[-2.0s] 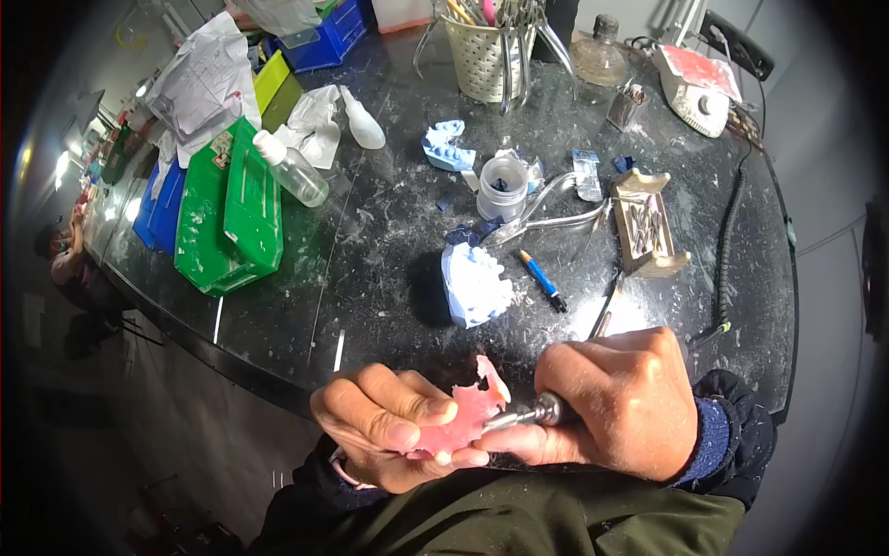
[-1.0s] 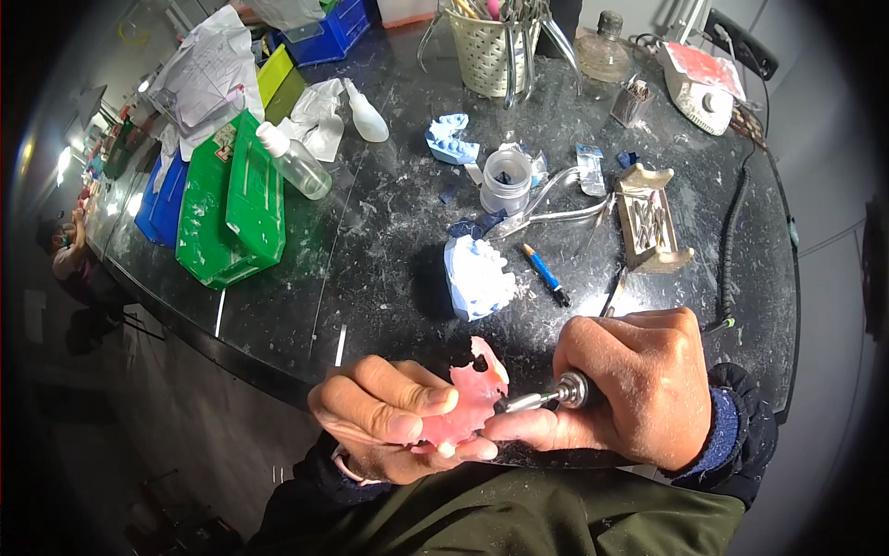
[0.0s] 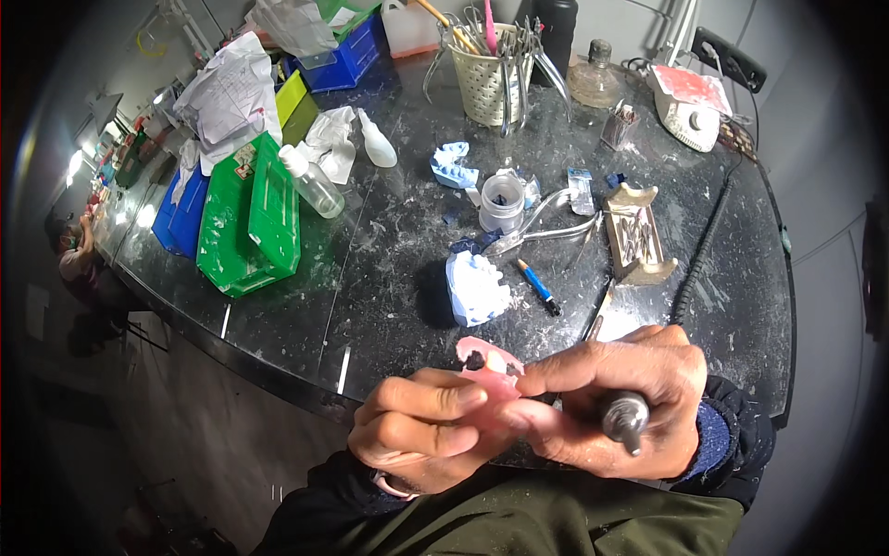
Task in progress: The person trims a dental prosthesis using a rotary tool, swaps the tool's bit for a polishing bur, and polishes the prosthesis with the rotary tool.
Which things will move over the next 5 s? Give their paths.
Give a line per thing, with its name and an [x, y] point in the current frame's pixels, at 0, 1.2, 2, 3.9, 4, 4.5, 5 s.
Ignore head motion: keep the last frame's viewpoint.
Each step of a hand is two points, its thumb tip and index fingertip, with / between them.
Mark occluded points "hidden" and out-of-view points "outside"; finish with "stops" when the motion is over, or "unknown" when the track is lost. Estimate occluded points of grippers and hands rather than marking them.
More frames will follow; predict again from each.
pink partial denture: [489, 381] [558, 462] [576, 454] [493, 389] [495, 388] [490, 387] [491, 373]
rotary handpiece with metal bur: [624, 414] [589, 426] [576, 426] [554, 367] [555, 366] [551, 374] [603, 366]
left hand: [524, 445]/[455, 435] [459, 483]/[441, 482] [476, 478]/[391, 428] [475, 387]/[473, 358] [477, 387]/[475, 359] [460, 404]/[473, 329] [476, 386]/[425, 322]
right hand: [511, 418]/[519, 388] [534, 419]/[572, 384] [530, 453]/[555, 381] [497, 431]/[562, 356] [496, 429]/[562, 356] [496, 433]/[562, 359] [516, 386]/[525, 359]

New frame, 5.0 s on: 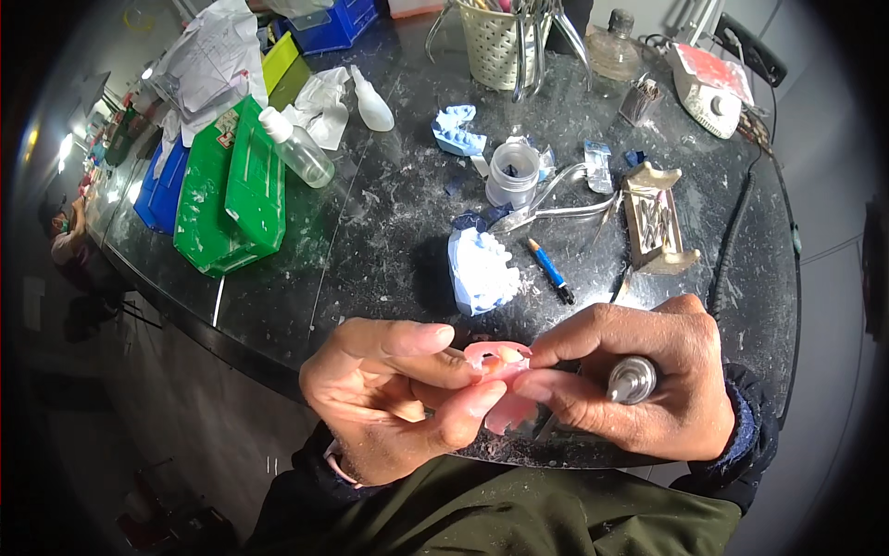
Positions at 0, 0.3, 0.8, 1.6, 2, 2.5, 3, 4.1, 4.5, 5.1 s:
pink partial denture: [503, 381] [506, 389] [496, 379] [506, 400] [506, 402] [505, 410] [508, 412] [532, 368] [509, 412] [501, 396]
rotary handpiece with metal bur: [632, 378] [635, 371] [629, 418] [577, 404] [569, 412] [564, 427] [600, 424] [620, 487] [601, 523] [612, 480]
left hand: [484, 392]/[426, 321] [481, 398]/[417, 331] [506, 420]/[457, 396] [518, 417]/[506, 417] [524, 418]/[512, 414] [514, 423]/[505, 417] [516, 415]/[505, 418] [519, 441]/[501, 433] [466, 447]/[434, 369] [480, 405]/[467, 391]
right hand: [532, 397]/[543, 364] [540, 389]/[537, 377] [559, 391]/[534, 363] [498, 447]/[570, 390] [495, 445]/[570, 395] [493, 448]/[582, 394] [505, 460]/[582, 379] [577, 434]/[542, 392] [533, 436]/[521, 444] [539, 408]/[531, 366]

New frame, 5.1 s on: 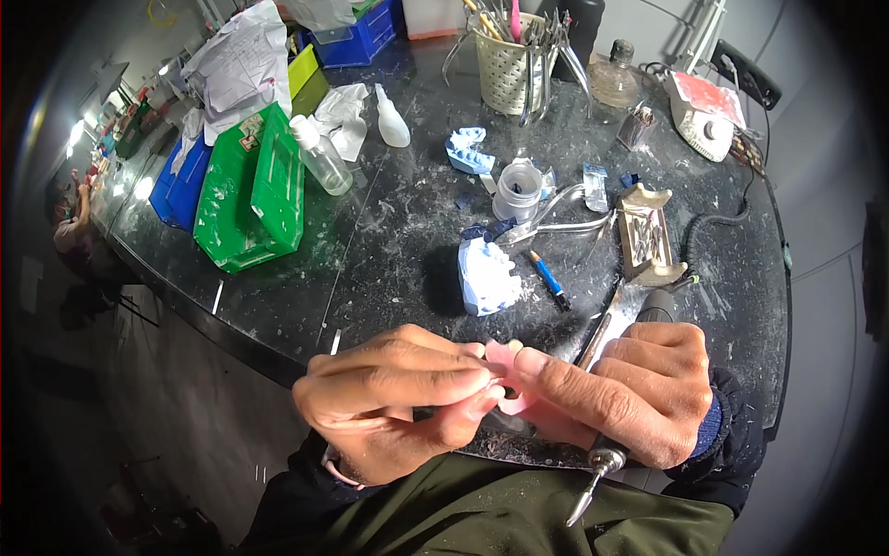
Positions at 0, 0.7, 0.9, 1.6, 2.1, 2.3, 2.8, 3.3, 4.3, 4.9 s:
pink partial denture: [508, 375] [507, 447] [501, 440] [499, 443] [497, 445] [499, 449] [502, 448] [511, 430] [502, 439] [502, 433]
rotary handpiece with metal bur: [607, 455] [588, 417] [573, 413] [564, 420] [563, 425] [564, 435] [569, 432] [571, 427] [559, 442] [559, 449]
left hand: [489, 385]/[480, 366] [511, 452]/[508, 416] [507, 450]/[508, 409] [497, 452]/[508, 410] [499, 457]/[508, 416] [500, 459]/[507, 419] [502, 451]/[513, 417] [503, 439]/[490, 427] [467, 418]/[472, 443] [504, 424]/[479, 443]
right hand: [540, 394]/[535, 346] [513, 462]/[573, 385] [508, 456]/[578, 388] [506, 453]/[577, 388] [510, 452]/[585, 389] [514, 451]/[586, 392] [519, 434]/[598, 390] [498, 453]/[587, 394] [513, 442]/[589, 396] [540, 422]/[592, 399]

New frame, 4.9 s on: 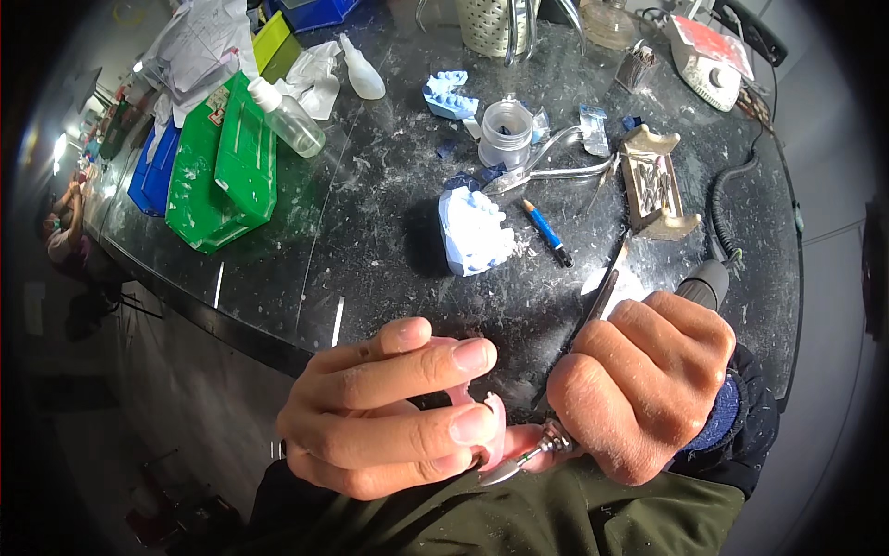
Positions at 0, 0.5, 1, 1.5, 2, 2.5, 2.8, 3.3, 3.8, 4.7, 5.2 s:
pink partial denture: [489, 421] [486, 424] [483, 424] [471, 423] [478, 442] [494, 391] [491, 398] [480, 392] [479, 397] [480, 365] [502, 355]
rotary handpiece with metal bur: [558, 436] [561, 438] [557, 447] [561, 427] [592, 453] [623, 447] [622, 439] [567, 370] [558, 370] [606, 376] [654, 372]
left hand: [493, 408]/[461, 435] [506, 406]/[472, 434] [514, 410]/[467, 438] [493, 406]/[451, 444] [490, 427]/[438, 436] [517, 422]/[472, 361] [509, 417]/[500, 348] [502, 408]/[491, 337] [503, 415]/[496, 344] [512, 375]/[486, 321] [511, 369]/[491, 301]
right hand: [537, 403]/[598, 377] [572, 415]/[601, 382] [567, 420]/[603, 383] [502, 432]/[599, 378] [514, 415]/[549, 375] [526, 374]/[541, 349] [518, 393]/[565, 364] [500, 447]/[596, 361] [492, 443]/[587, 358] [510, 436]/[605, 354] [536, 365]/[537, 343]

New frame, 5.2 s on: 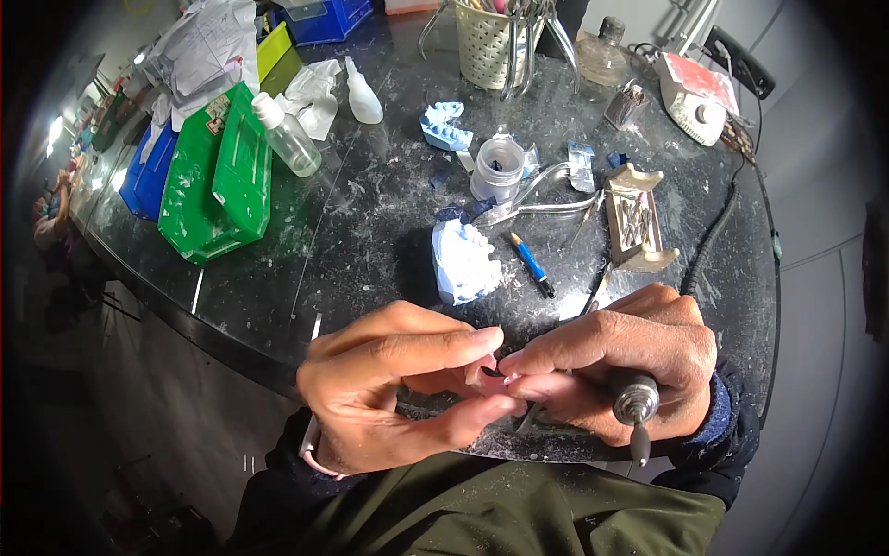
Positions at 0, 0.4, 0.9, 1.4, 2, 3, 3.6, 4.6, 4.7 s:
pink partial denture: [495, 382] [499, 422] [491, 358] [492, 359] [486, 358] [478, 364] [475, 376] [464, 395] [463, 395]
rotary handpiece with metal bur: [635, 398] [638, 397] [638, 384] [547, 411] [543, 409] [540, 412] [534, 427] [527, 414] [524, 429]
left hand: [501, 395]/[487, 333] [486, 411]/[494, 357] [487, 414]/[445, 402] [504, 422]/[474, 424] [501, 413]/[470, 417] [490, 421]/[460, 434] [486, 433]/[449, 442] [492, 412]/[454, 434] [495, 414]/[457, 436]
right hand: [526, 392]/[528, 372] [556, 394]/[542, 368] [518, 488]/[593, 372] [480, 458]/[563, 404] [482, 443]/[568, 390] [485, 439]/[573, 389] [488, 440]/[566, 393] stops

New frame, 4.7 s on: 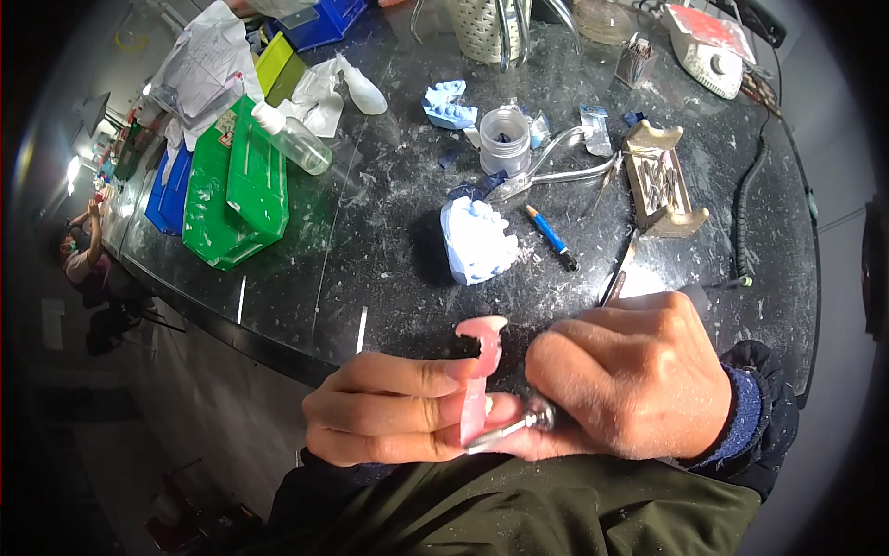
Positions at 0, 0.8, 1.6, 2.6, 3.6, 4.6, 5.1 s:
pink partial denture: [476, 378] [479, 369] [484, 409] [477, 393] [478, 388] [476, 351] [513, 362]
rotary handpiece with metal bur: [539, 413] [641, 330] [611, 374] [559, 367] [559, 371] [609, 366] [644, 411]
left hand: [512, 397]/[469, 421] [430, 410]/[415, 383] [493, 426]/[464, 402] [484, 398]/[462, 377] [489, 394]/[473, 384] [482, 363]/[440, 354] [488, 375]/[451, 382]
right hand: [502, 422]/[583, 380] [527, 353]/[518, 311] [527, 409]/[531, 374] [501, 434]/[576, 353] [502, 433]/[578, 355] [523, 408]/[542, 362] [554, 377]/[566, 341]

